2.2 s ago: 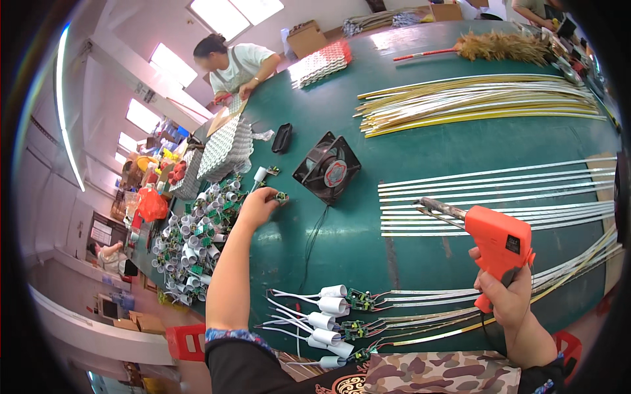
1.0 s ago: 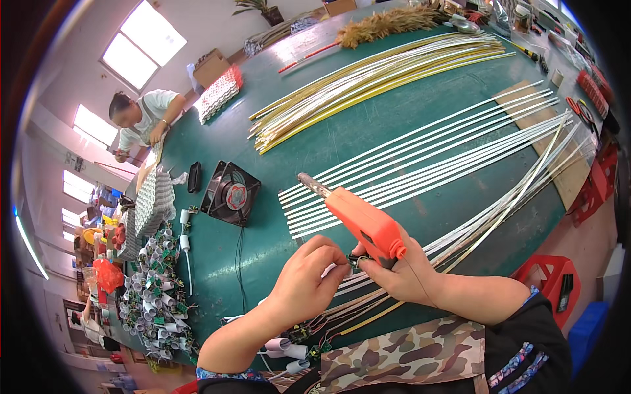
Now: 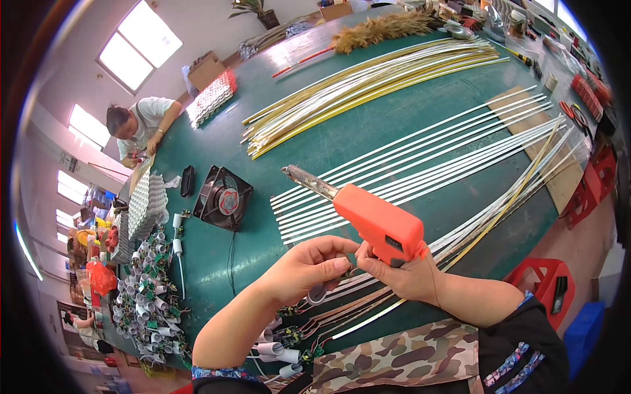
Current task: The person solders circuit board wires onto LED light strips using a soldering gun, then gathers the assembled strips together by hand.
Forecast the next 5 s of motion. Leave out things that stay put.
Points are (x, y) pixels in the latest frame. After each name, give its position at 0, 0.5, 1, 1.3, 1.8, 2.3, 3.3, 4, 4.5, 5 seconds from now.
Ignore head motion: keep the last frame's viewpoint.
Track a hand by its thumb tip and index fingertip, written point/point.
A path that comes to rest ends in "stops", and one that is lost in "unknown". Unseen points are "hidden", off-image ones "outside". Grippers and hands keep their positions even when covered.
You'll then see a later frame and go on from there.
orange soldering gun: (379, 221) (381, 207) (372, 218) (383, 202) (383, 211) (371, 217) (340, 246) (337, 247) (351, 235) (349, 241)
circuit board with white end cap: (321, 287) (329, 265) (325, 269) (316, 280) (284, 263) (250, 276) (259, 279) (258, 276) stops
left hand: (346, 262)/(359, 248) (332, 260)/(331, 249) (348, 274)/(345, 265) (335, 248)/(332, 250) (306, 260)/(299, 261) (279, 248)/(275, 254) (285, 246)/(281, 251) stops
right hand: (360, 264)/(365, 229) (361, 253)/(361, 236) (360, 262)/(364, 231) (361, 249)/(364, 227) (363, 254)/(372, 240) (366, 259)/(357, 230) (346, 280)/(339, 251) (344, 281)/(337, 252) (351, 275)/(344, 243) (354, 278)/(345, 245)

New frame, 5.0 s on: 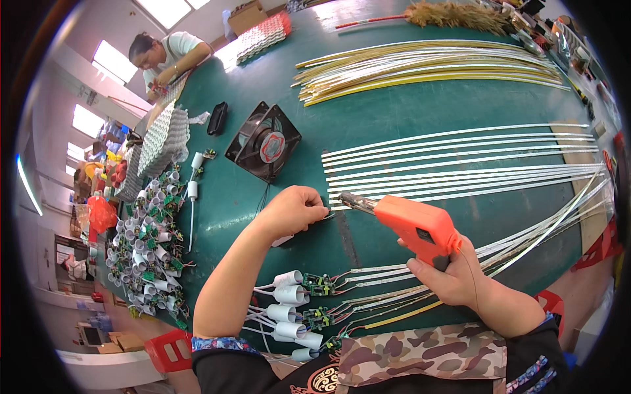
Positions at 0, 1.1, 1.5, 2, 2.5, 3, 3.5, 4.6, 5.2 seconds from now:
orange soldering gun: (416, 225) (416, 223) (418, 219) (406, 225) (404, 226) (399, 226) (409, 223) (410, 224) (401, 228)
circuit board with white end cap: (284, 239) (264, 244) (255, 247) (258, 247) (258, 247) (258, 246) (261, 243) (260, 246) (265, 236)
right hand: (412, 267)/(410, 228) (412, 265)/(414, 226) (411, 262)/(411, 224) (403, 264)/(403, 227) (401, 264)/(402, 227) (397, 263)/(397, 226) (403, 264)/(403, 229) (405, 265)/(407, 224) (399, 266)/(399, 226)

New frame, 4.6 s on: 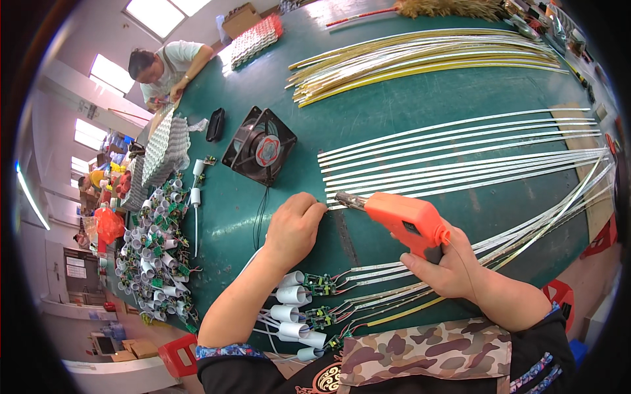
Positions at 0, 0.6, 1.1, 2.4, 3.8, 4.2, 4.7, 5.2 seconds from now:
orange soldering gun: (407, 221) (398, 225) (414, 217) (502, 186) (501, 174) (446, 181) (433, 189) (482, 181)
circuit board with white end cap: (262, 248) (267, 238) (269, 237) (300, 212) (300, 280) stops
circuit board with white end cap: (195, 196) (195, 196) (195, 196) (195, 196) (212, 195) (352, 241) (407, 240) (411, 253)
white LED strip: (471, 186) (471, 186) (471, 186) (454, 188) (501, 235) stops
left hand: (319, 215)/(322, 209) (317, 218)/(323, 211) (318, 218)/(324, 210) (302, 225)/(294, 204) (214, 189)/(214, 188) (350, 221)/(358, 204) (395, 232)/(394, 207) (394, 238)/(395, 215)
right hand: (403, 262)/(405, 220) (399, 264)/(396, 223) (409, 262)/(407, 222) (478, 236)/(485, 183) (492, 209)/(478, 180) (416, 239)/(453, 153) (417, 236)/(444, 158) (438, 222)/(445, 206)

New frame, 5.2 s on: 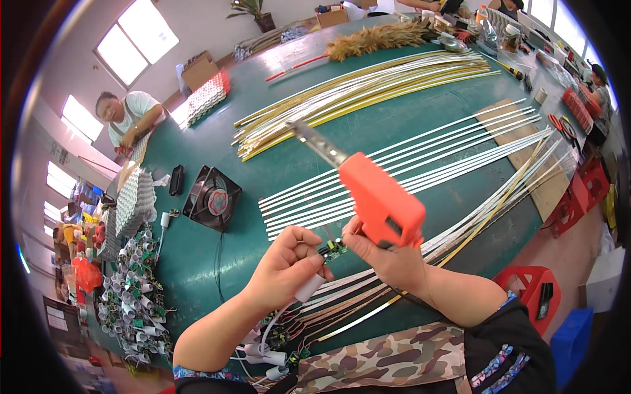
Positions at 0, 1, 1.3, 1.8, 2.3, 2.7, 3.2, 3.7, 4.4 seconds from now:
orange soldering gun: (382, 200) (415, 174) (410, 182) (393, 196) (349, 225) (327, 243) (324, 247) (326, 243) (327, 240)
circuit board with white end cap: (321, 266) (174, 232) (242, 273) (226, 272) (212, 272) (213, 267) (214, 267) (214, 266) (210, 272)
left hand: (317, 259)/(316, 241) (189, 199)/(187, 184) (258, 252)/(254, 242) (262, 251)/(262, 245) stops
right hand: (348, 240)/(351, 226) (374, 219)/(380, 194) (372, 229)/(374, 212) (361, 243)/(360, 222) (345, 266)/(337, 235) (332, 274)/(324, 245) (329, 276)/(320, 246) (329, 274)/(322, 242) (331, 272)/(324, 237)

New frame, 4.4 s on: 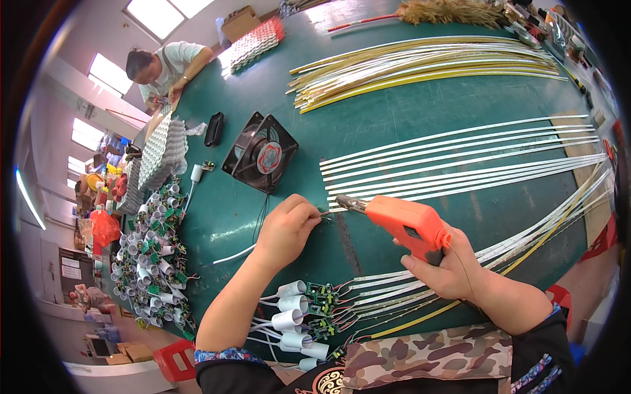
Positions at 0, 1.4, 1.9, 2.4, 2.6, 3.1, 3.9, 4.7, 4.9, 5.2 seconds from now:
orange soldering gun: (407, 224) (407, 220) (404, 222) (400, 225) (400, 226) (410, 220) (407, 221) (399, 229) (415, 218) (424, 214)
circuit board with white end cap: (253, 247) (264, 243) stops
right hand: (405, 262)/(404, 220) (402, 260)/(403, 221) (400, 262)/(400, 223) (399, 264)/(397, 225) (397, 263)/(396, 225) (404, 259)/(404, 221) (403, 261)/(405, 221) (402, 266)/(399, 228) (409, 260)/(408, 223) (417, 259)/(417, 219)

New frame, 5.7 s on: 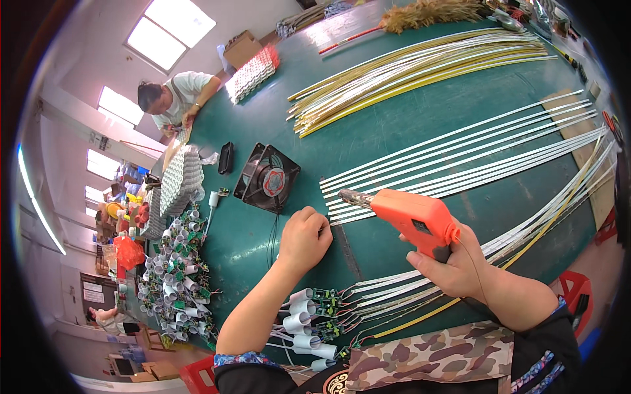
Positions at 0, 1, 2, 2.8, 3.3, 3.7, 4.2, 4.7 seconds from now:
orange soldering gun: (415, 219) (462, 183) (432, 200) (435, 189) (455, 172) (431, 189) (445, 177) (483, 154)
circuit board with white end cap: (279, 257) (300, 309) stops
circuit board with white end cap: (217, 197) (217, 194) (357, 253) (426, 277) (409, 262) (413, 249) (413, 255) (342, 269)
left hand: (325, 229)/(324, 228) (218, 202)/(219, 188) (336, 235)/(337, 220) (402, 257)/(402, 245) (389, 233)/(391, 229) (394, 222)/(392, 219) (408, 231)/(394, 230) (340, 233)/(342, 226)
right hand: (410, 259)/(411, 218) (451, 228)/(450, 183) (411, 252)/(415, 205) (420, 245)/(436, 173) (422, 231)/(428, 203) (415, 243)/(429, 184) (416, 233)/(425, 192) (445, 207)/(452, 203)

